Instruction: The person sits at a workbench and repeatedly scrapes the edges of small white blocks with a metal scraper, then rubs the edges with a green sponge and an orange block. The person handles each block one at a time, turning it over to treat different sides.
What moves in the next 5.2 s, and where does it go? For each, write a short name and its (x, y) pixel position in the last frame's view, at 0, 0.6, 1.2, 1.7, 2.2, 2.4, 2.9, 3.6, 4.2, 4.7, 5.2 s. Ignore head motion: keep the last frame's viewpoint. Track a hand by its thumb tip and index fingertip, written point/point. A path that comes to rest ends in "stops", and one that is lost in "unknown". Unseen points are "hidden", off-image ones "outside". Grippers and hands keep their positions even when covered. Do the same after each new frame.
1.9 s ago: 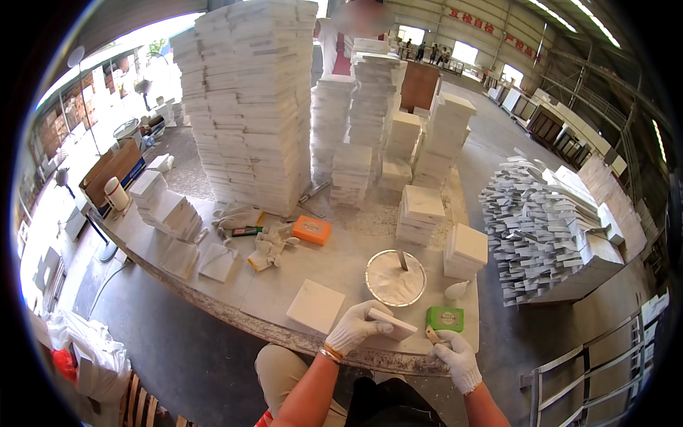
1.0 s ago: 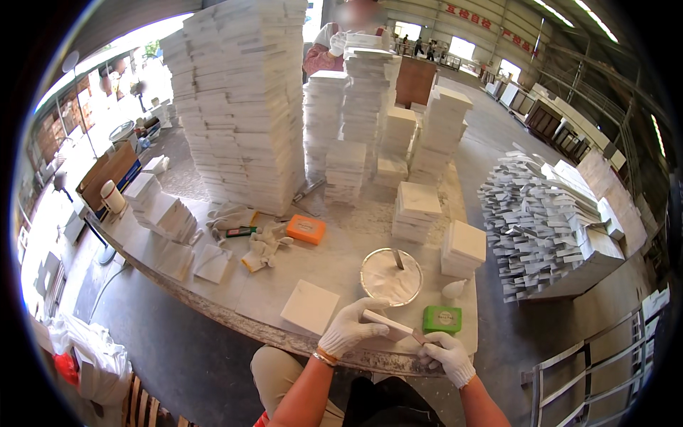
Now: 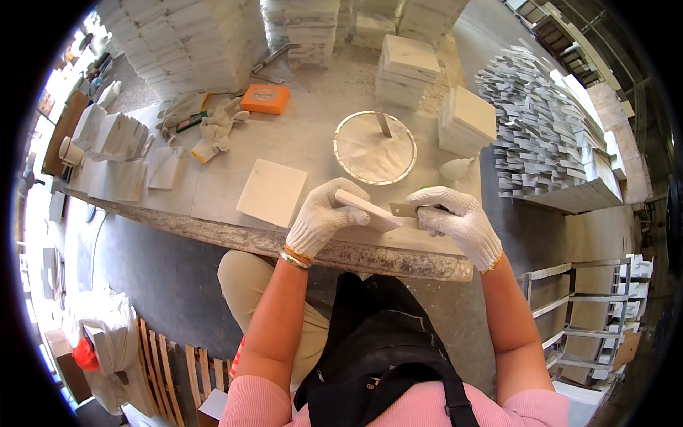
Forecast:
flat metal scraper blade: (406, 210) (391, 213) (388, 214) (391, 213) (396, 209) (390, 213) (399, 209) (405, 208) (408, 206) (419, 201) (410, 207)
right hand: (423, 214)/(411, 202) (413, 219)/(397, 207) (412, 215)/(393, 204) (414, 216)/(397, 208) (415, 221)/(401, 207) (412, 219)/(395, 205) (422, 223)/(406, 205) (419, 227)/(411, 209) (418, 229)/(413, 206) (428, 226)/(424, 200) (422, 232)/(418, 206)

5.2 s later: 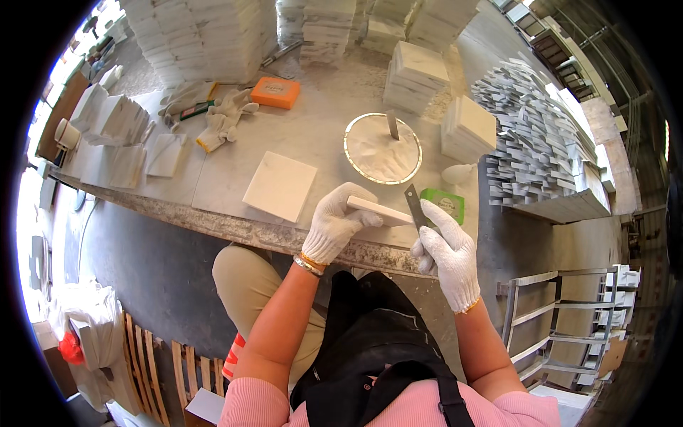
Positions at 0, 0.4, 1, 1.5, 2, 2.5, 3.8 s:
white square marble tile: (381, 211) (382, 212) (382, 211) (394, 254) (410, 286) (399, 285) (395, 294)
flat metal scraper blade: (415, 207) (415, 207) (453, 195) (458, 240) (467, 250) (462, 250) (460, 259)
left hand: (380, 222)/(373, 204) (381, 222)/(374, 206) (380, 218)/(375, 202) (390, 234)/(389, 231) (401, 263)/(407, 256) (386, 260)/(404, 255) (385, 265)/(403, 259)
right hand: (427, 231)/(423, 206) (425, 230)/(421, 207) (453, 223)/(458, 194) (459, 265)/(456, 245) (471, 272)/(465, 254) (464, 268)/(458, 257) (449, 280)/(444, 253)

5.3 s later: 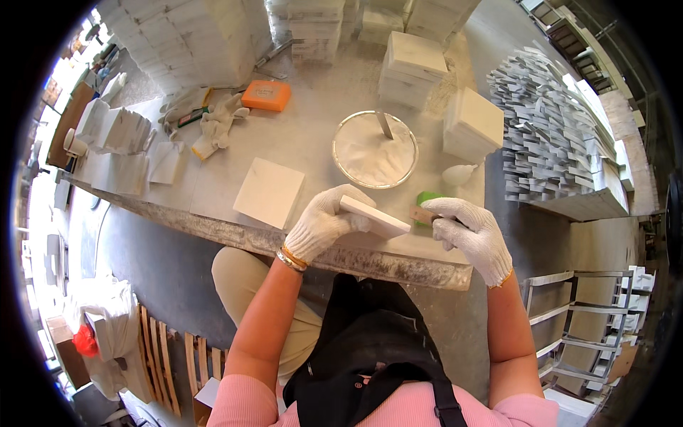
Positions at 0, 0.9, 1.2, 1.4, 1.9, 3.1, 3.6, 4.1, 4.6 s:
white square marble tile: (376, 218) (372, 220) (372, 222) (372, 222) (374, 222) (372, 222) (370, 221) (349, 257) (363, 271)
flat metal scraper blade: (424, 216) (394, 226) (396, 225) (397, 223) (402, 224) (402, 222) (427, 230) (430, 251) (430, 242)
left hand: (364, 226)/(368, 209) (363, 227)/(367, 215) (363, 227)/(367, 216) (366, 230)/(366, 215) (369, 230)/(368, 214) (369, 231)/(366, 214) (358, 230)/(361, 212) (345, 248)/(345, 235) (355, 248)/(361, 239)
right hand: (438, 226)/(429, 212) (418, 231)/(402, 218) (415, 236)/(405, 220) (414, 238)/(407, 221) (409, 244)/(406, 224) (409, 243)/(411, 224) (422, 255)/(435, 222) (432, 276)/(435, 245) (442, 261)/(439, 238)

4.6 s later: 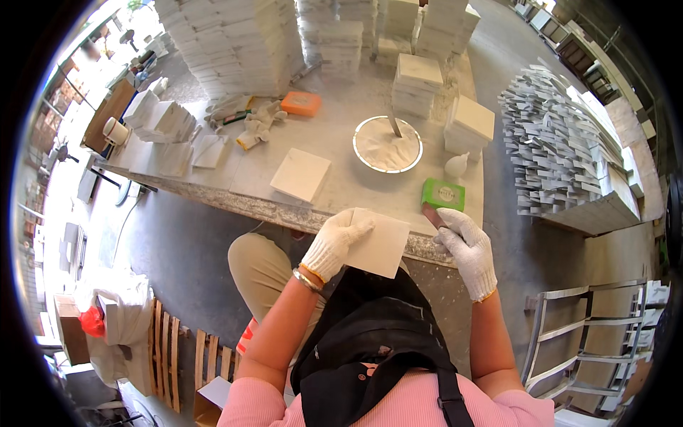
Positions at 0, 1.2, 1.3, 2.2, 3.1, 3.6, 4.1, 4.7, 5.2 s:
white square marble tile: (376, 244) (382, 208) (382, 208) (383, 208) (385, 207) (383, 208) stops
flat metal scraper blade: (433, 218) (400, 207) (402, 214) (406, 217) (387, 218) (380, 228) (409, 225) (367, 235) (371, 245)
left hand: (369, 222)/(375, 218) (384, 241)/(377, 198) (384, 240)/(377, 198) (383, 239)/(378, 200) (384, 235)/(379, 198) (383, 239)/(376, 197) (376, 274)/(377, 235) (368, 241)/(368, 238) (342, 226)/(354, 241)
right hand: (444, 234)/(441, 216) (416, 218)/(406, 207) (420, 222)/(408, 211) (420, 229)/(410, 213) (394, 233)/(391, 215) (392, 243)/(388, 226) (411, 241)/(412, 220) (372, 252)/(374, 216) (389, 258)/(387, 222)

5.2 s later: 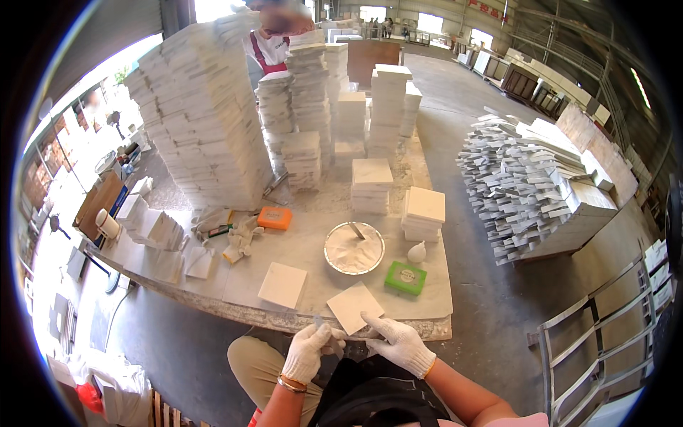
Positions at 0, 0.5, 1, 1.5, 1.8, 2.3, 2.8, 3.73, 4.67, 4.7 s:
white square marble tile: (355, 309) (355, 309) (355, 309) (355, 309) (357, 303) (350, 304) (383, 343) (373, 350) (380, 355) (380, 355)
flat metal scraper blade: (351, 336) (364, 354) (375, 252) stops
green sanding sponge: (406, 278) (406, 278) (406, 278) (406, 278) (406, 278) (406, 278) (406, 278) (400, 276) (428, 313) (427, 314)
left hand: (324, 325)/(337, 335) (362, 356)/(365, 376) (363, 329)/(350, 308) (357, 344)/(359, 313) (352, 333)/(357, 311) (331, 290)/(332, 287) (375, 337)/(378, 328) (361, 344)/(367, 333) (373, 351)/(376, 336) (373, 352)/(376, 337)
right hand: (371, 344)/(362, 315) (380, 340)/(369, 337) (397, 265)/(392, 254) (377, 269)/(379, 255) (402, 294)/(406, 273) (384, 320)/(387, 294) (393, 332)/(385, 328) (402, 292)/(408, 270) (438, 318)/(431, 296) (437, 321)/(431, 297)

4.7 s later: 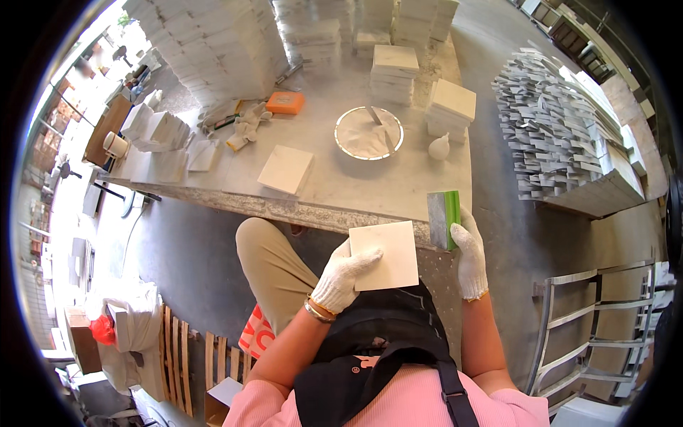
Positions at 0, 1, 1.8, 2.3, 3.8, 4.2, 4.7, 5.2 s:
white square marble tile: (383, 255) (381, 257) (384, 263) (377, 260) (450, 212) (460, 211) stops
green sanding sponge: (444, 219) (434, 243) (447, 222) (431, 224) (480, 219) (487, 230) (478, 231) (480, 218)
left hand: (377, 251)/(383, 236) (374, 255)/(379, 236) (381, 261)/(383, 241) (372, 259)/(378, 241) (451, 223)/(452, 192) (448, 238)/(456, 200) stops
right hand: (454, 228)/(450, 200) (432, 264)/(440, 227) (444, 249)/(451, 202) (426, 262)/(439, 215) (495, 225)/(484, 207) (500, 235)/(497, 217) (482, 235)/(485, 217) (480, 227)/(485, 211)

